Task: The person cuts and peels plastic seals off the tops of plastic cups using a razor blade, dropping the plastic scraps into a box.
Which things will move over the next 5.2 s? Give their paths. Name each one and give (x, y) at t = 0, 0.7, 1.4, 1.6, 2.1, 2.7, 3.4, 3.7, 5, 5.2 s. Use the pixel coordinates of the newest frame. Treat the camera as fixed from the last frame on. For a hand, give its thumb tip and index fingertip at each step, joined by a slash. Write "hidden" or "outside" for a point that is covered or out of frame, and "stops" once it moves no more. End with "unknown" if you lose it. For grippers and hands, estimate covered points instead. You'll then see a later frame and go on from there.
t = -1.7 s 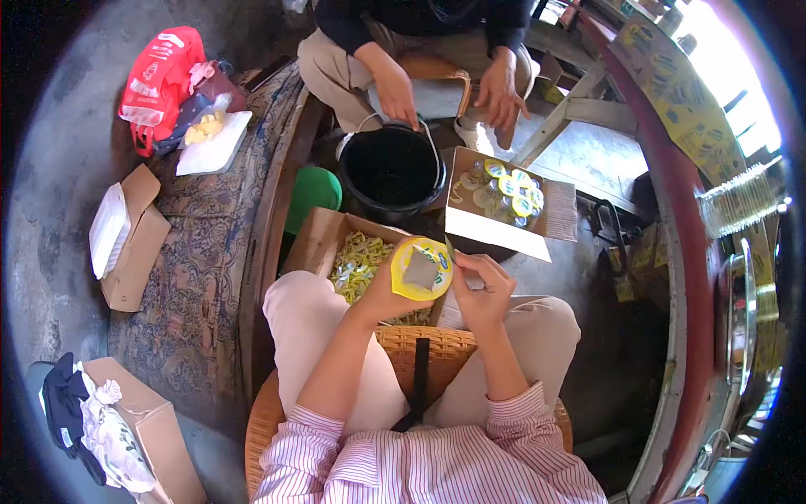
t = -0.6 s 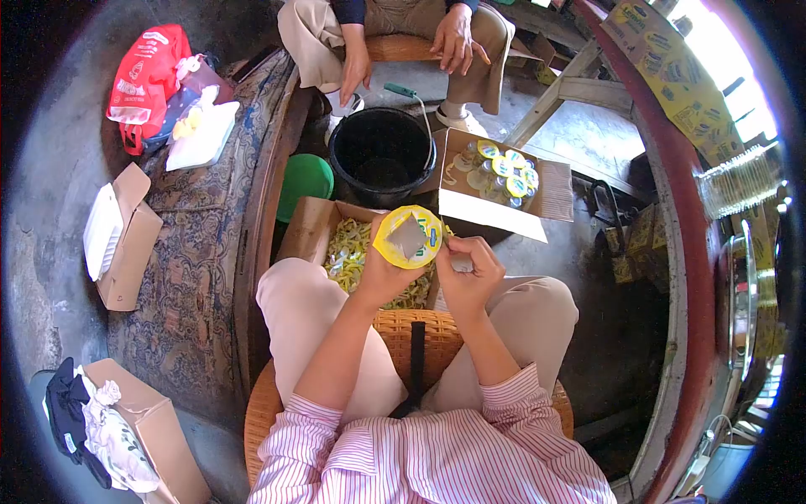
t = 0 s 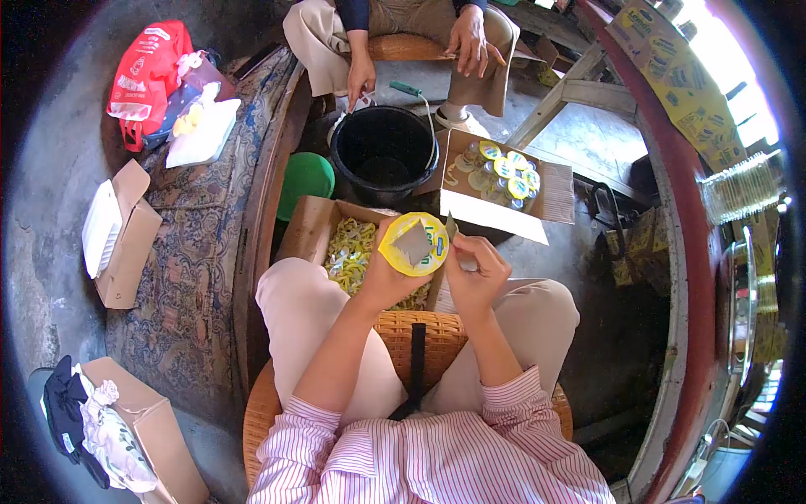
left hand: (429, 267)/(414, 221) (437, 272)/(419, 227) (432, 273)/(415, 222) (434, 272)/(413, 221) (434, 269)/(417, 222) (436, 275)/(419, 227) (432, 280)/(419, 230) (431, 284)/(421, 235) (435, 284)/(423, 234) (433, 278)/(417, 228)

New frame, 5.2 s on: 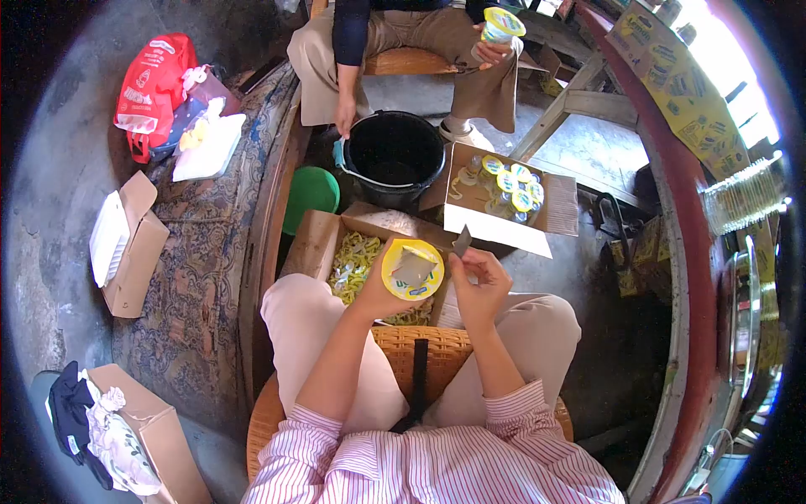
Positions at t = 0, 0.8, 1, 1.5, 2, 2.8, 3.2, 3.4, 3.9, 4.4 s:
plastic cup with yellow seal: (412, 270) (379, 172) (382, 158) (389, 162) (381, 168) (383, 171) (385, 169) (389, 166) (384, 170) (393, 163)
razor blade knife: (461, 243) (455, 250) (450, 250) (448, 254) (457, 253) (459, 252) (458, 252) (457, 251) (451, 253) (456, 248)
left hand: (433, 296)/(417, 248) (399, 186)/(383, 161) (398, 168)/(382, 150) (394, 176)/(373, 149) (376, 175)/(379, 150) (384, 177)/(377, 163) (386, 183)/(377, 170) (385, 179)/(378, 164) (380, 174)/(376, 159) (387, 173)/(385, 164)

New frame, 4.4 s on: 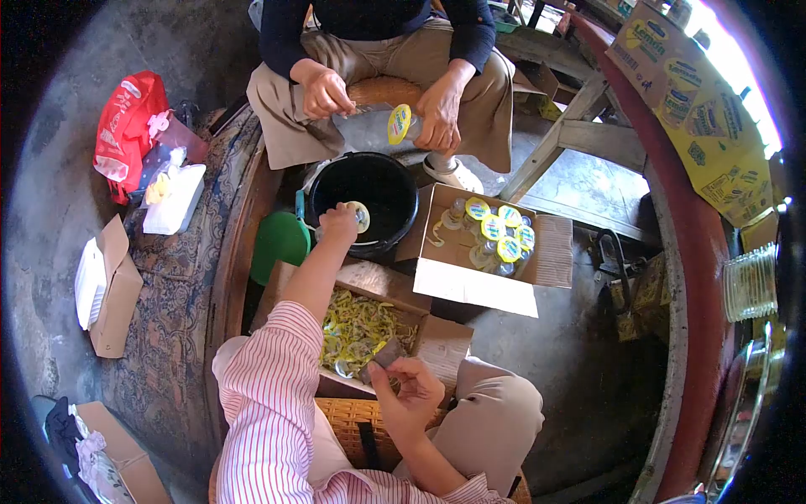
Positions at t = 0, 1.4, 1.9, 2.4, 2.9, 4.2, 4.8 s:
plastic cup with yellow seal: (356, 218) (297, 331) (322, 374) (324, 375) (335, 380) (338, 372) (346, 378)
razor blade knife: (388, 354) (392, 359) (368, 384) (362, 384) (370, 381) stops
left hand: (348, 231)/(348, 219) (320, 364)/(284, 318) (346, 400)/(307, 362) (348, 399)/(308, 360) (356, 401)/(313, 363) (356, 400)/(327, 357) (359, 408)/(330, 362)
right hand: (371, 369)/(386, 368) (385, 375)/(395, 371) (370, 397)/(376, 396) (363, 398)/(370, 396) (373, 395)/(376, 393) (383, 389)/(387, 386) (378, 393)/(382, 391)

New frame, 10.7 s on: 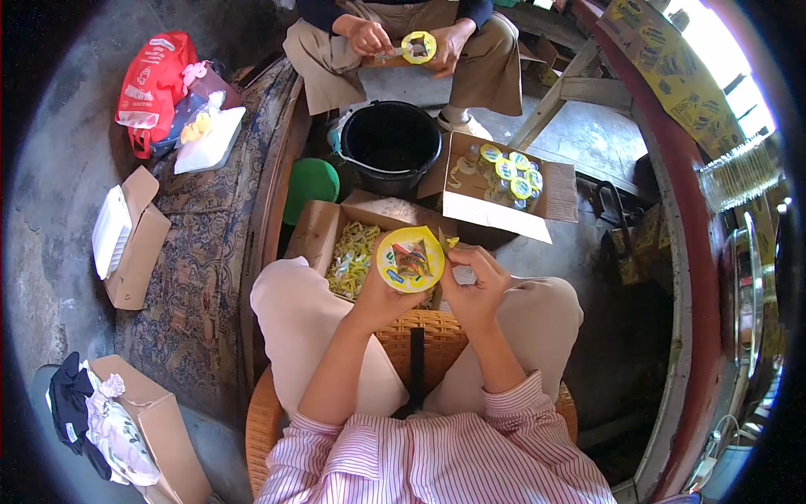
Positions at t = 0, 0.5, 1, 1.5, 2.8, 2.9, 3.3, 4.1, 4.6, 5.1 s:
plastic cup with yellow seal: (411, 260) (412, 258) (409, 259) (404, 254) (404, 251) (404, 251) (405, 251) (403, 254) (392, 245) (408, 249)
left hand: (425, 293)/(407, 239) (429, 286)/(399, 234) (425, 290)/(407, 238) (428, 278)/(396, 235) (418, 272)/(409, 243) (418, 271)/(410, 241) (417, 270)/(410, 243) (423, 279)/(409, 240) (418, 268)/(409, 238) (425, 276)/(415, 243)

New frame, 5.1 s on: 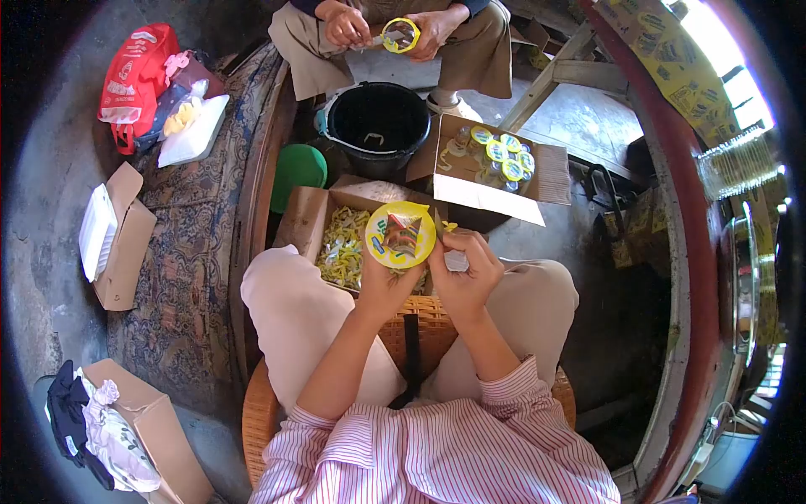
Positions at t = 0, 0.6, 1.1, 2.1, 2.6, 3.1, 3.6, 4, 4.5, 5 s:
plastic cup with yellow seal: (401, 234) (398, 237) (406, 241) (404, 255) (403, 251) (405, 253) (407, 252) (375, 231) stops
razor blade knife: (440, 226) (447, 225) (442, 225) (439, 231) (438, 229) (440, 231) (441, 223) (430, 225) (424, 229) (417, 234)
left hand: (419, 262)/(407, 227) (418, 266)/(408, 229) (422, 270)/(413, 235) (430, 280)/(410, 236) (428, 277)/(407, 228) (427, 282)/(411, 228) (424, 283)/(408, 227) (405, 255)/(373, 213) (399, 252)/(359, 212) (407, 249)/(370, 211)
right hand: (438, 240)/(445, 237) (442, 239)/(451, 237) (439, 242)/(447, 240) (441, 246)/(446, 245) (443, 245)/(447, 244) (443, 247)/(447, 246) (442, 243)/(447, 240) (430, 239)/(433, 220) (418, 257)/(407, 224) (419, 245)/(425, 236)

